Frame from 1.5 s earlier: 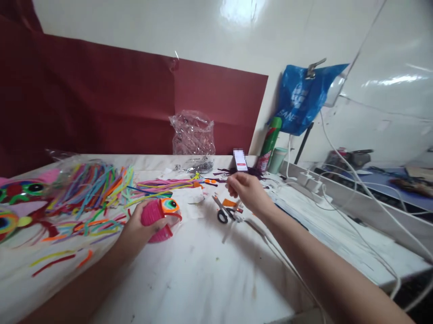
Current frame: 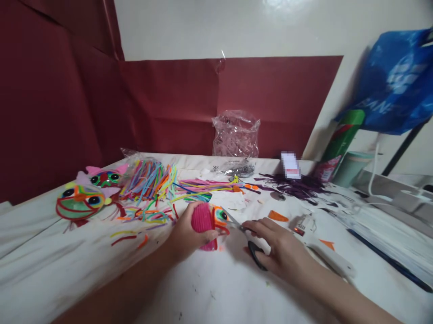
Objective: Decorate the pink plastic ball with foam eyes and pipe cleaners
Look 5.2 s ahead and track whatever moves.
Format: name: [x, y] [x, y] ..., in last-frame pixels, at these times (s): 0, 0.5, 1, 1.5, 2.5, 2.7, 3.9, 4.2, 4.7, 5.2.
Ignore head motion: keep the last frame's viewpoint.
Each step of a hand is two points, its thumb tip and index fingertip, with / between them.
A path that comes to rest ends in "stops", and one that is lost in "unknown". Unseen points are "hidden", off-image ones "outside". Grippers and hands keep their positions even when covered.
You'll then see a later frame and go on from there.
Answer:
pink decorated plastic ball: [209, 224] [213, 228] [216, 228] [216, 227] [212, 219] [211, 217] [206, 213] [211, 216] [213, 218] [215, 220]
black-handled scissors: [245, 235] [237, 239] [240, 241] [241, 237] [267, 218] [266, 216] [293, 219] stops
left hand: [217, 232]/[206, 205] [217, 243]/[208, 205] [222, 242]/[210, 206] [225, 239]/[211, 207] [211, 217]/[205, 198] [204, 212]/[206, 199] [193, 200]/[206, 195] [201, 204]/[211, 196] [203, 205]/[214, 199] [210, 212]/[205, 198]
right hand: [253, 245]/[240, 228] [252, 251]/[235, 232] [254, 249]/[240, 237] [255, 246]/[239, 233] [272, 224]/[273, 223] [270, 223]/[273, 223] [244, 247]/[228, 225] [242, 252]/[226, 228] [242, 248]/[224, 227] [253, 228]/[262, 234]

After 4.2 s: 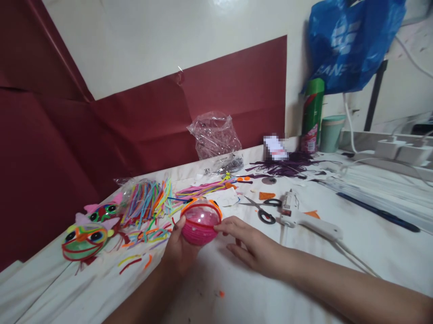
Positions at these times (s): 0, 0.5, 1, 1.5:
left hand: [188, 213]/[199, 203] [189, 214]/[202, 205] [197, 219]/[194, 206] [201, 221]/[193, 208]
right hand: [232, 248]/[211, 230] [231, 244]/[209, 229] [238, 222]/[247, 226] [239, 211]/[246, 220]

